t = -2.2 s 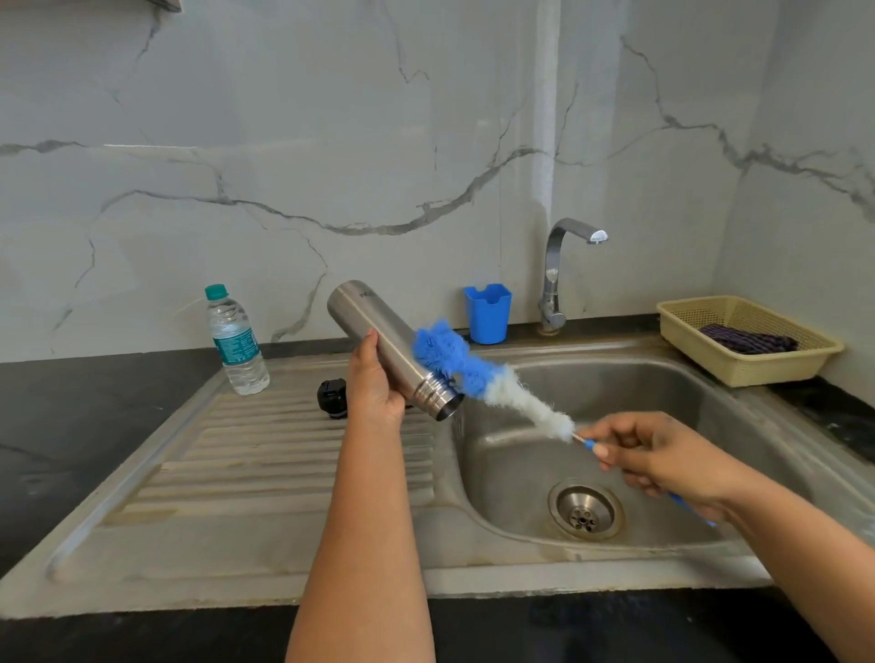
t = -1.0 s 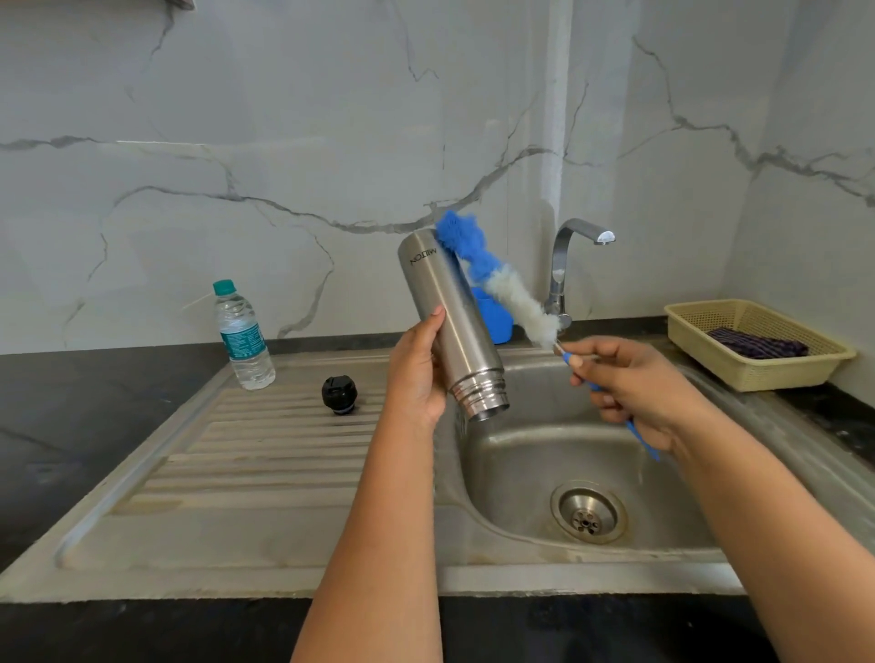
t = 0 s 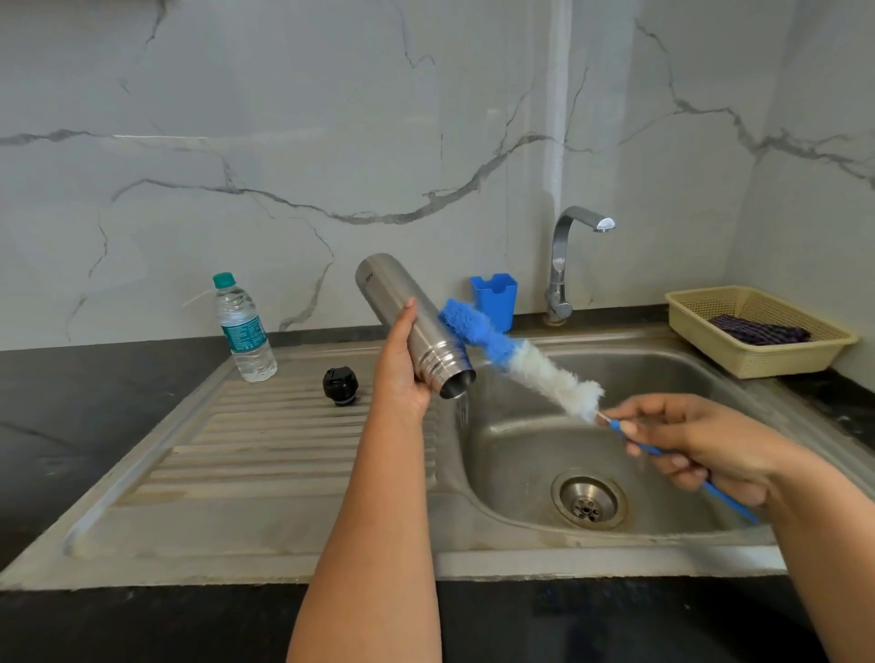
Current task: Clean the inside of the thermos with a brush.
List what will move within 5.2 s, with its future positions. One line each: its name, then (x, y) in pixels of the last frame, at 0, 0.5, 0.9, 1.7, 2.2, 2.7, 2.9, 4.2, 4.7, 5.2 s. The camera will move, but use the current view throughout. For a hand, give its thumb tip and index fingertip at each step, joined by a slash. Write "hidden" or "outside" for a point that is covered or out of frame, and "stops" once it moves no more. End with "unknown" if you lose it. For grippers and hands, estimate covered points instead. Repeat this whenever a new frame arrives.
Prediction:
stainless steel thermos: (414, 324) (410, 319) (430, 308) (429, 311) (413, 316) (412, 311) (435, 320) (460, 325) (444, 328) (433, 319)
blue and white bottle brush: (567, 391) (569, 390) (531, 347) (566, 374) (566, 382) (551, 369) (555, 358) (529, 321) (541, 346) (568, 377)
left hand: (428, 304)/(433, 315) (408, 309)/(414, 318) (436, 314)/(436, 317) (432, 317)/(430, 318) (433, 315)/(425, 316) (419, 317)/(403, 308) (448, 321)/(434, 316) (462, 320)/(458, 322) (456, 320)/(446, 322) (436, 317)/(434, 318)
right hand: (614, 428)/(595, 420) (625, 437)/(602, 428) (574, 391)/(558, 382) (619, 418)/(600, 410) (615, 426)/(598, 414) (599, 414)/(582, 404) (607, 406)/(589, 396) (567, 375)/(554, 366) (585, 396)/(569, 387) (610, 424)/(594, 413)

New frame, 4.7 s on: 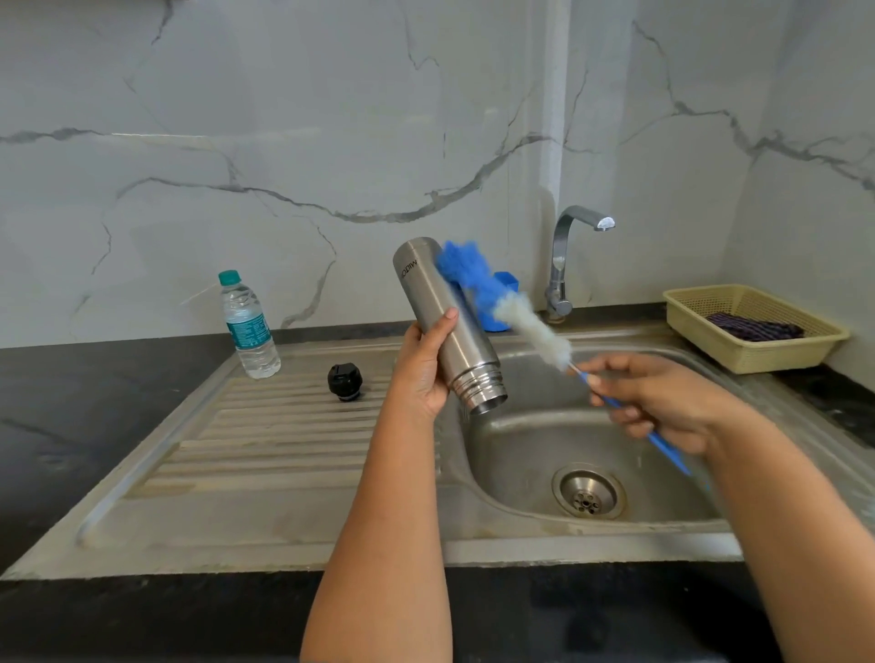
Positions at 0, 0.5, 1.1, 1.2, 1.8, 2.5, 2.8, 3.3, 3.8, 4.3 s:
stainless steel thermos: (448, 324) (438, 315) (442, 318) (452, 318) (440, 320) (413, 300) (417, 297) (386, 290) (378, 339) (382, 339)
blue and white bottle brush: (544, 340) (571, 371) (572, 367) (538, 323) (552, 308) (512, 244) (510, 241) (577, 264) (547, 348) (555, 359)
left hand: (461, 316)/(450, 318) (442, 313)/(438, 314) (451, 312)/(448, 320) (455, 316)/(456, 320) (460, 319)/(438, 313) (453, 311)/(402, 299) (457, 309)/(405, 296) (418, 321)/(361, 278) (398, 361)/(362, 306) (406, 364)/(375, 310)
right hand: (587, 389)/(572, 381) (611, 415)/(596, 405) (610, 408)/(594, 400) (573, 372)/(559, 364) (595, 326)/(584, 324) (537, 221)/(537, 222) (528, 217)/(528, 220) (636, 273)/(621, 273) (594, 384)/(579, 376) (597, 386)/(584, 379)

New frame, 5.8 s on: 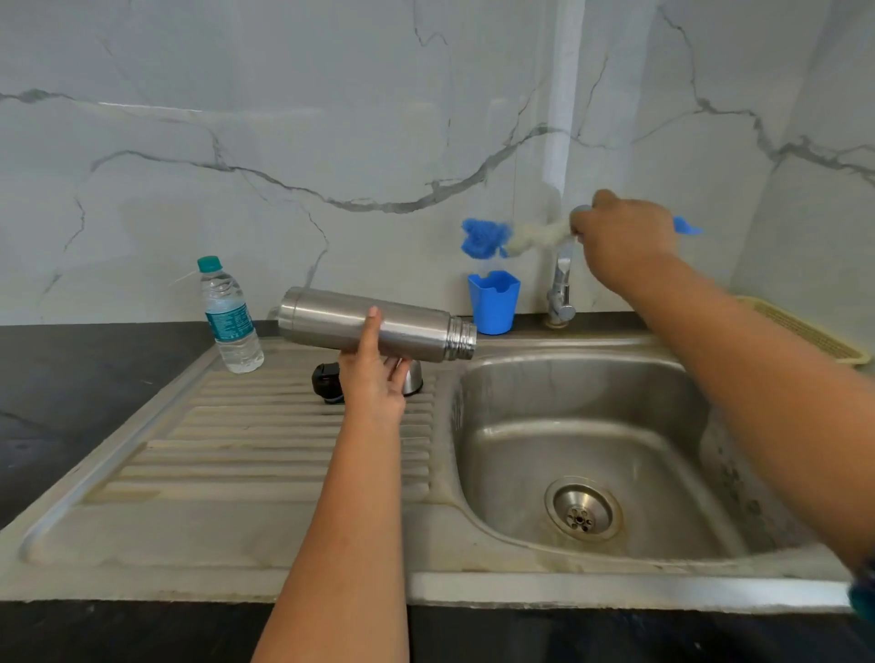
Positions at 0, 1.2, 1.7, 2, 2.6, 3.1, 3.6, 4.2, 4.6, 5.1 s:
stainless steel thermos: (376, 327) (363, 344) (371, 350) (347, 351) (384, 346) (355, 357) (394, 348) (364, 344) (355, 350) (341, 343)
blue and white bottle brush: (554, 234) (612, 274) (544, 382) (534, 390) (545, 375) (544, 392) (549, 381) (534, 396) (534, 402) (544, 394)
left hand: (384, 313)/(369, 324) (374, 320)/(349, 341) (381, 326)/(352, 348) (369, 324)/(341, 351) (405, 324)/(375, 342) (357, 326)/(348, 357) (390, 320)/(395, 352) (365, 315)/(359, 344) (359, 319)/(345, 351) (348, 320)/(338, 345)
right hand: (602, 236)/(590, 231) (672, 275)/(658, 275) (594, 427)/(587, 421) (580, 423)/(574, 418) (586, 416)/(582, 411) (589, 437)/(585, 434) (583, 425)/(580, 426) (569, 435)/(565, 436) (569, 440)/(563, 439) (590, 431)/(588, 428)

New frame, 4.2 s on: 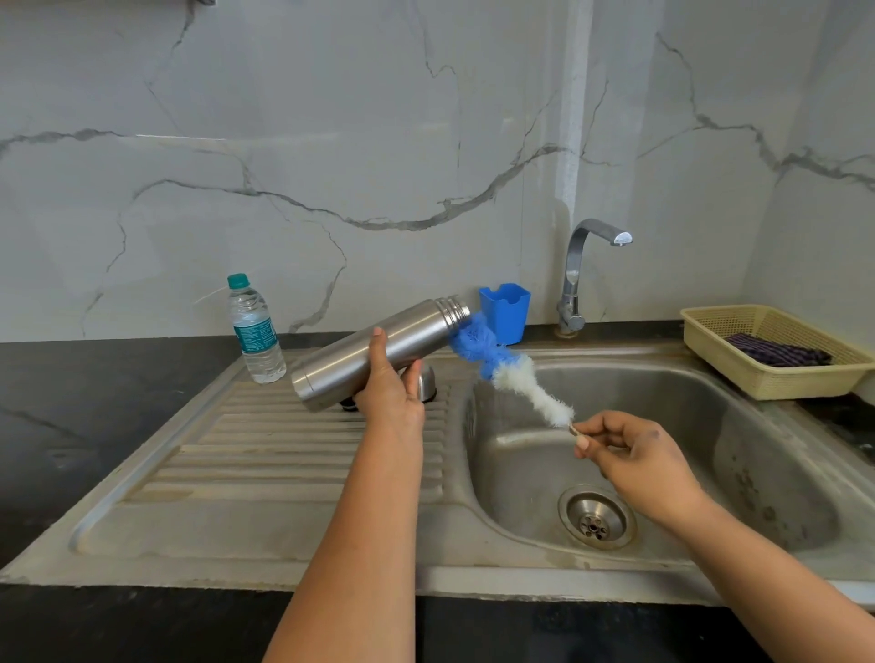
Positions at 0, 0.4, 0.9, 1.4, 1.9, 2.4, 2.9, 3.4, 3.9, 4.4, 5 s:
stainless steel thermos: (380, 353) (371, 358) (359, 351) (383, 340) (400, 331) (362, 339) (382, 342) (235, 346) (208, 371) stops
blue and white bottle brush: (541, 401) (542, 407) (551, 399) (549, 384) (551, 402) (558, 386) (556, 394) (424, 365) (418, 371) (420, 374) (419, 379)
left hand: (381, 325)/(375, 354) (375, 329)/(363, 360) (365, 330)/(356, 354) (399, 329)/(372, 338) (403, 324)/(383, 329) (386, 330)/(346, 333) (404, 343)/(374, 329) (272, 353)/(218, 342) (239, 374)/(184, 359) (235, 379)/(181, 363) (241, 382)/(170, 369)
right hand: (576, 438)/(572, 439) (576, 443)/(570, 442) (596, 434)/(594, 431) (591, 423)/(586, 416) (595, 435)/(587, 426) (596, 423)/(589, 418) (587, 432)/(579, 433) (438, 403)/(436, 406) (433, 405)/(429, 408) stops

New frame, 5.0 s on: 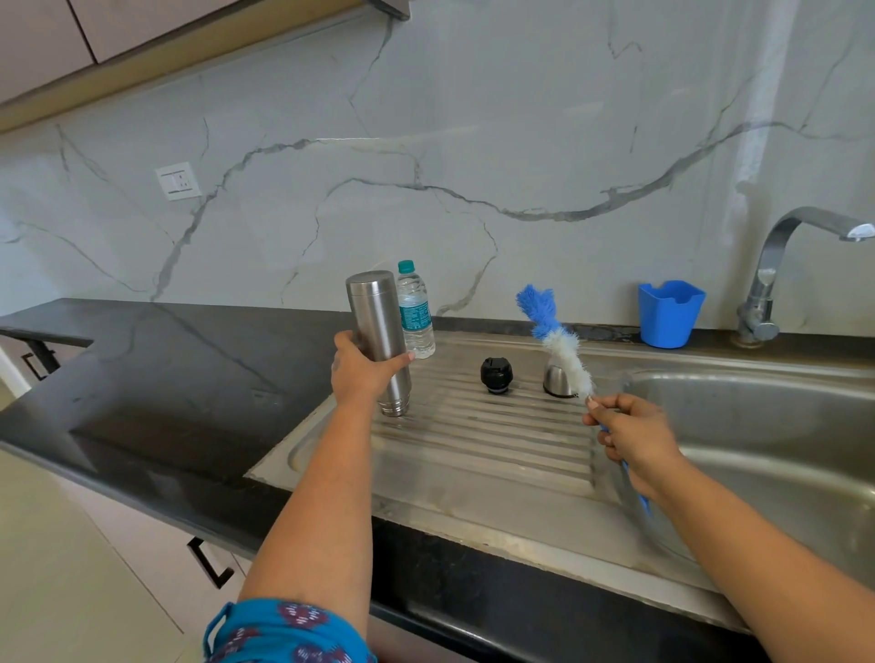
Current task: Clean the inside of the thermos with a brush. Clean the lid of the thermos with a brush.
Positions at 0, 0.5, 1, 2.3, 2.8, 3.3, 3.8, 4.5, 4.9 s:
blue and white bottle brush: (576, 372) (575, 373) (644, 358) (703, 251) (838, 318) (812, 411) (773, 403) (793, 391) (775, 401)
black thermos lid: (496, 373) (496, 373) hidden (555, 343) (618, 359) (658, 372) (630, 355) (649, 354) (621, 360)
left hand: (412, 355)/(359, 337) (414, 351)/(343, 333) (557, 341)/(498, 313) (571, 337)/(540, 335) (627, 350)/(622, 354) (663, 361)/(666, 368) (638, 350)/(633, 351) (658, 362)/(629, 352) (646, 366)/(616, 350)
right hand: (591, 405)/(586, 407) (593, 408)/(588, 409) (671, 389)/(664, 393) (747, 218)/(742, 232) outside (865, 446)/(860, 448) (824, 438)/(819, 442) (845, 427)/(840, 428) (835, 434)/(830, 435)

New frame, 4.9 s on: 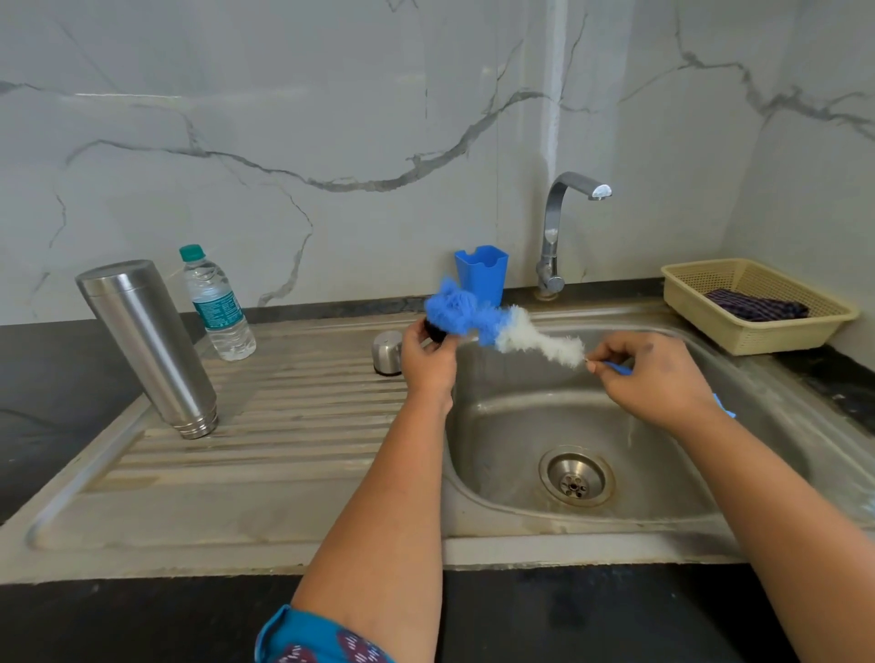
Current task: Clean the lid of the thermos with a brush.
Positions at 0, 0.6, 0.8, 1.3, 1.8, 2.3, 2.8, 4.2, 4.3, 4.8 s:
black thermos lid: (437, 329) (451, 325) (425, 324) (458, 323) (472, 325) (451, 317) (431, 317) (444, 300) (437, 305) (441, 308)
left hand: (458, 332)/(432, 320) (467, 334)/(442, 315) (458, 332)/(425, 307) (473, 341)/(448, 305) (485, 336)/(455, 309) (469, 333)/(445, 299) (454, 325)/(423, 303) (428, 300)/(438, 301) (430, 304)/(425, 301) (448, 307)/(426, 301)

